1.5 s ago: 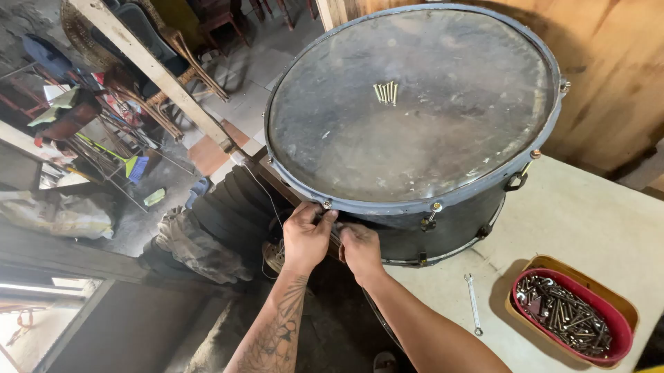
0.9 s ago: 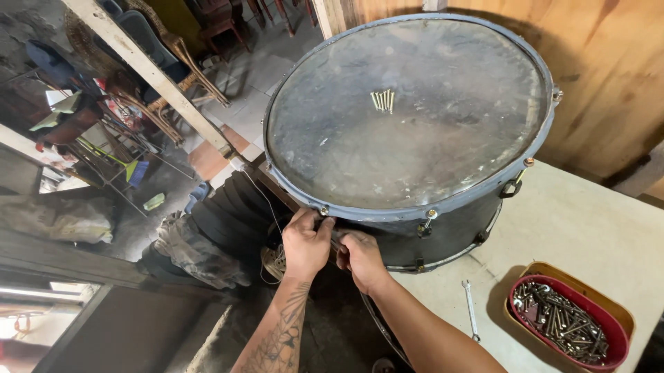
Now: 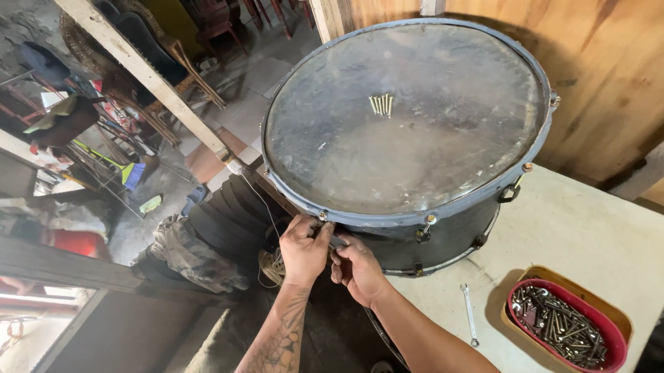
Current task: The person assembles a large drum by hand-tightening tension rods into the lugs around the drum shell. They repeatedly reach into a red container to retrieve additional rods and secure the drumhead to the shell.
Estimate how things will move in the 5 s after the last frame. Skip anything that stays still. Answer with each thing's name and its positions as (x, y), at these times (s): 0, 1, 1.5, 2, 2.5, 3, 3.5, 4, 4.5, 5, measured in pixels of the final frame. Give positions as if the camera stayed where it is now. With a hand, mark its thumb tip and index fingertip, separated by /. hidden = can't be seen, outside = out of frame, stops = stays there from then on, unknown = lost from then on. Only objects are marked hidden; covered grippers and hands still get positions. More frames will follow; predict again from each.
right hand: (338, 250)/(334, 234) (337, 250)/(343, 251) (335, 249)/(338, 253) (336, 250)/(339, 252) (336, 249)/(336, 250) (338, 242)/(341, 247) (341, 233)/(341, 248) (340, 233)/(342, 248) (343, 233)/(338, 246) (334, 235)/(341, 256)

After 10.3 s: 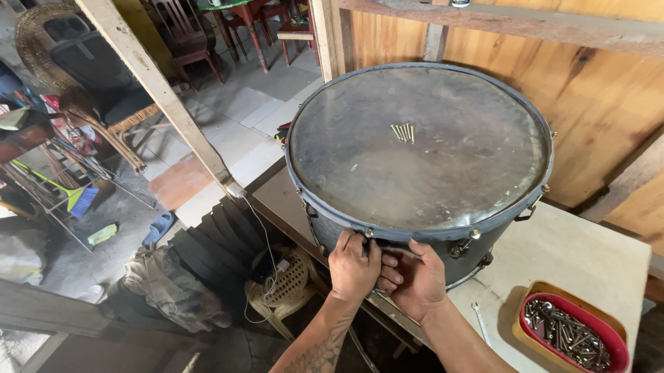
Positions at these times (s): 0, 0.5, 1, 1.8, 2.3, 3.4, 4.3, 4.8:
large black drum with blue rim: (416, 173) (416, 173) (425, 181) (429, 193) (446, 186) stops
metal tension rod: (368, 234) (482, 247) stops
left hand: (372, 242)/(365, 244) (320, 224)/(293, 209) (318, 228)/(313, 215) (400, 308)/(386, 281) (436, 316)/(411, 282) (438, 322)/(405, 284) stops
right hand: (410, 241)/(386, 249) (422, 274)/(409, 269) (468, 277)/(477, 263) (498, 246)/(501, 220) (562, 280)/(559, 270) (560, 342)/(545, 336) (577, 320)/(560, 307) (602, 342)/(577, 315)

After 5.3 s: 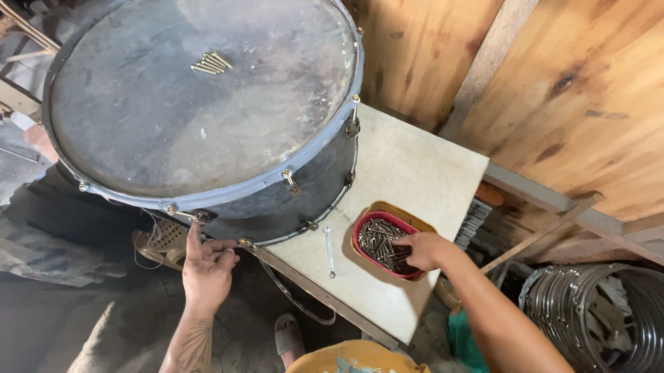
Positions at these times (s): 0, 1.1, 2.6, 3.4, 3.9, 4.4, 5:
left hand: (227, 253)/(200, 220) (226, 254)/(200, 220) (224, 255)/(201, 221) (225, 254)/(200, 221) (222, 253)/(199, 220) (223, 257)/(199, 220) (187, 217)/(182, 217)
right hand: (417, 258)/(390, 242) (420, 251)/(408, 248) (348, 271)/(368, 252) (336, 251)/(360, 236) (418, 249)/(415, 254) (415, 243)/(413, 248) (227, 213)/(229, 224)

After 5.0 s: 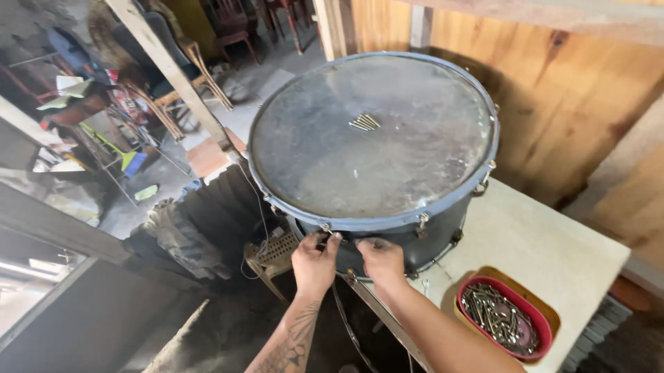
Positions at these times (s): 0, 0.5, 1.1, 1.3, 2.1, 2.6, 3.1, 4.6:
large black drum with blue rim: (372, 161) (372, 161) (372, 161) (372, 161) (372, 161) (372, 161) (372, 161) (323, 155)
right hand: (360, 241)/(359, 250) (348, 239)/(347, 249) (348, 247)/(349, 258) (345, 249)/(352, 259) (346, 244)/(349, 255) (351, 240)/(354, 254) (352, 242)/(350, 250) (351, 241)/(347, 244)

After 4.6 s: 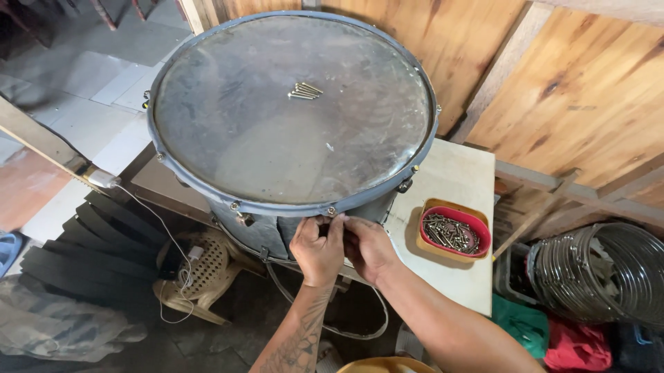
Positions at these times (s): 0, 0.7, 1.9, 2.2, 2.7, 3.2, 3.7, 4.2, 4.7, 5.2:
large black drum with blue rim: (294, 133) (340, 125) (463, 115) stops
metal tension rod: (332, 211) (414, 201) (424, 200) (425, 198) (423, 198) (426, 197) (431, 196) (429, 197) (426, 198) (433, 195)
left hand: (340, 212)/(330, 223) (424, 206)/(409, 214) (428, 201)/(425, 210) (436, 198)/(427, 210) (442, 197)/(432, 206) (435, 196)/(432, 205) stops
right hand: (342, 220)/(339, 225) (425, 204)/(420, 207) (444, 198)/(435, 203) (446, 197)/(435, 202) (443, 195)/(429, 201) (445, 195)/(431, 201) (452, 189)/(445, 205) (450, 189)/(435, 203) (447, 190)/(442, 207) (454, 184)/(454, 204)

